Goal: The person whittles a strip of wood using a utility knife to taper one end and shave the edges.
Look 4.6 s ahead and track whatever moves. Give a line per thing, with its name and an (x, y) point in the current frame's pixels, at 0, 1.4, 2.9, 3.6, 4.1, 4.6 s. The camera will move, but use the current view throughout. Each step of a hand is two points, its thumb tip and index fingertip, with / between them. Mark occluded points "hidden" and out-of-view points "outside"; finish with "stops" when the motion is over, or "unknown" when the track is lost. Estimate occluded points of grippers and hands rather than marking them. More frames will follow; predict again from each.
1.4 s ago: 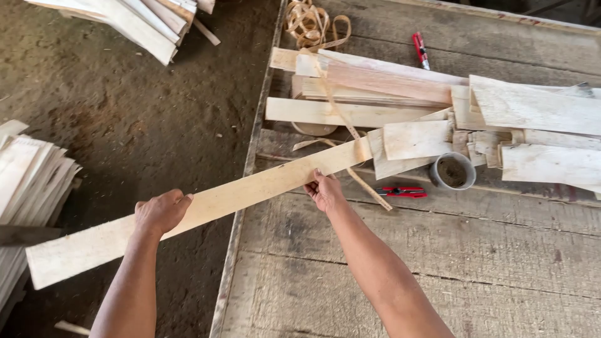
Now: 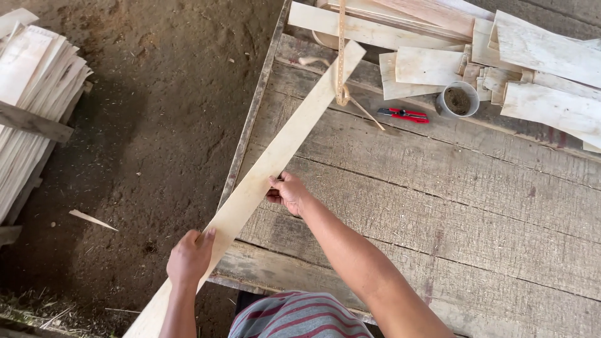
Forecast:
long pale veneer strip: (244, 200) (338, 228) (411, 256) (438, 270) (446, 279) (447, 284)
left hand: (211, 229)/(203, 251) (321, 222)/(325, 222) (366, 261)/(377, 230) (376, 268)/(386, 244) (376, 273)/(385, 248) (364, 273)/(369, 248)
right hand: (269, 179)/(269, 179) (403, 234)/(404, 237) (462, 273)/(472, 277) (454, 289)/(464, 266) (456, 298)/(466, 270) (452, 299)/(460, 274)

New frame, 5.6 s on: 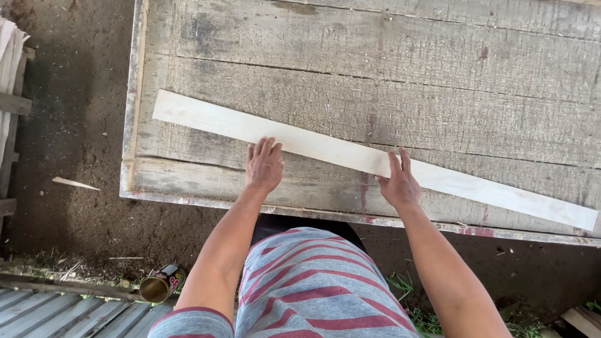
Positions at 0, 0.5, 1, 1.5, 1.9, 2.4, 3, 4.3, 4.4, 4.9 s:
long pale veneer strip: (371, 161) (370, 159) (371, 153) (366, 134) (367, 134) (364, 171) (364, 181) (354, 201) stops
left hand: (282, 160)/(281, 146) (276, 163)/(272, 142) (260, 151)/(256, 127) (273, 129)/(278, 103) (281, 127)/(285, 99) (276, 170)/(278, 144) (274, 178)/(280, 150) (248, 192)/(247, 177) (251, 195)/(248, 177) (259, 198)/(251, 176)
right hand: (377, 179)/(391, 153) (377, 176)/(390, 152) (370, 165)/(377, 137) (386, 140)/(384, 117) (377, 148)/(381, 121) (372, 184)/(374, 161) (373, 197)/(375, 173) (356, 207)/(355, 191) (355, 207)/(354, 191) (354, 202)/(359, 191)

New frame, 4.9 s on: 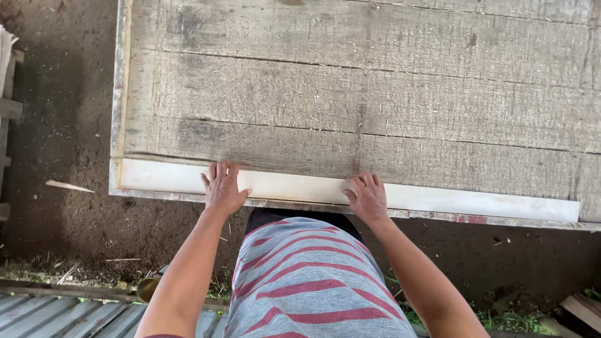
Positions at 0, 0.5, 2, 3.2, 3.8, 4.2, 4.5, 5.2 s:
long pale veneer strip: (346, 192) (152, 125) stops
left hand: (249, 191)/(240, 169) (277, 191)/(276, 166) (250, 6)/outside outside outside outside outside outside
right hand: (345, 192)/(349, 181) (358, 187)/(368, 174) (302, 13)/(308, 1) outside outside outside outside outside

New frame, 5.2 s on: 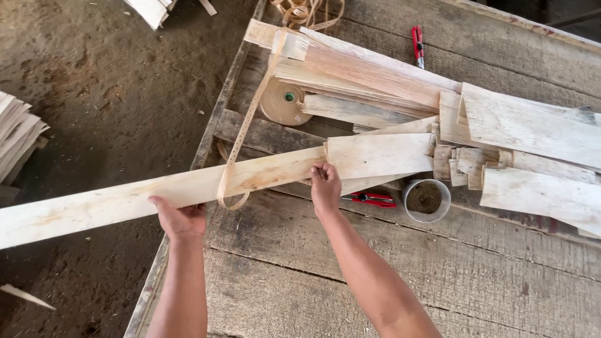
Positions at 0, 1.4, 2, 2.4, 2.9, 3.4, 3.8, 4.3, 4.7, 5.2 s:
long veneer strip with brown stain: (193, 187) (146, 328) (147, 318) (167, 306) (193, 323) (265, 295) (367, 321) (390, 334) outside outside
long curled paper tape: (241, 136) (247, 170) (335, 103) (340, 107) stops
left hand: (147, 202)/(176, 191) (150, 326)/(126, 327) outside/(114, 330) (134, 324)/(126, 322) outside/(144, 307) (290, 311)/(278, 292) outside/(390, 325) outside/(372, 329) outside outside
right hand: (312, 168)/(314, 166) (204, 262)/(229, 233) (400, 131)/(403, 136) (407, 126)/(410, 110) (446, 266)/(457, 253) outside outside outside outside outside

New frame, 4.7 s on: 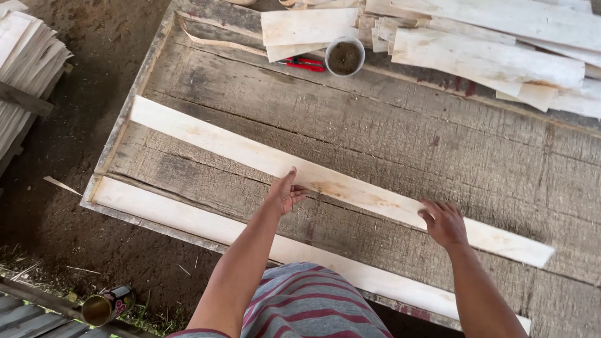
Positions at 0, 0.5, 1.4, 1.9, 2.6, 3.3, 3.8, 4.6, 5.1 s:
long veneer strip with brown stain: (324, 181) (328, 183) (341, 181) (319, 183) stops
red utility knife: (303, 64) (303, 64) (303, 64) (303, 64) (303, 64) (303, 64) (296, 60) (283, 45) (274, 14)
plastic cup with brown contents: (345, 57) (345, 57) (345, 57) (345, 57) (340, 46) (326, 20) (324, 24) stops
short paper tape scrap: (218, 43) (218, 43) (218, 43) (218, 43) (218, 43) (218, 43) (216, 38) (206, 3) outside
short wide veneer piece: (310, 26) (310, 26) (310, 26) (310, 26) (303, 18) outside outside stops
short tan veneer piece: (291, 50) (291, 50) (291, 50) (291, 50) (292, 44) (283, 8) (276, 3) stops
left hand: (293, 168)/(295, 179) (283, 187)/(277, 173) (281, 176)/(277, 154) (290, 124)/(283, 110) (306, 56)/(297, 53) (280, 23)/(280, 13) (259, 54)/(262, 40) (224, 1)/(229, 1) (249, 9)/(256, 2)
right hand: (419, 211)/(419, 198) (388, 218)/(393, 190) (384, 206)/(395, 178) (358, 112)/(370, 109) (341, 53)/(344, 57) (328, 20)/(328, 28) (300, 67)/(300, 47) (279, 50)/(280, 39) (277, 26)/(274, 1)

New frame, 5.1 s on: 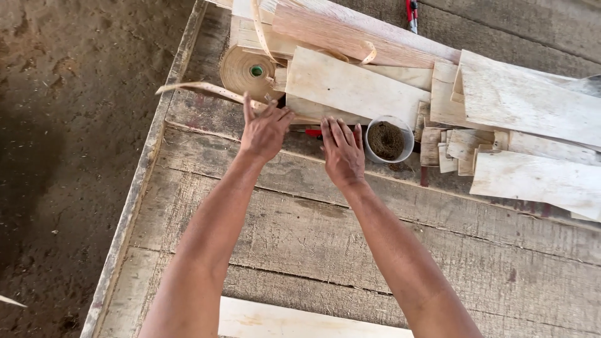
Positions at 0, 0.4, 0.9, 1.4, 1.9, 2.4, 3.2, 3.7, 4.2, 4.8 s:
long veneer strip with brown stain: (319, 327) (319, 327) outside (424, 337) (415, 323) (424, 329) (411, 321) (396, 309) (399, 310) (401, 288)
red utility knife: (319, 132) (334, 142) stops
left hand: (285, 126)/(293, 115) (303, 267)/(297, 237) outside/(326, 319) outside/(323, 336) outside/(333, 313) outside/(351, 312) outside/(345, 305) (332, 323)/(342, 295) (334, 318)/(348, 298) (342, 295)/(351, 263)
right hand: (323, 146)/(324, 121) (359, 258)/(362, 240) outside outside outside/(442, 328) outside outside (474, 332)/outside (479, 329)/outside (486, 319)/(488, 327)

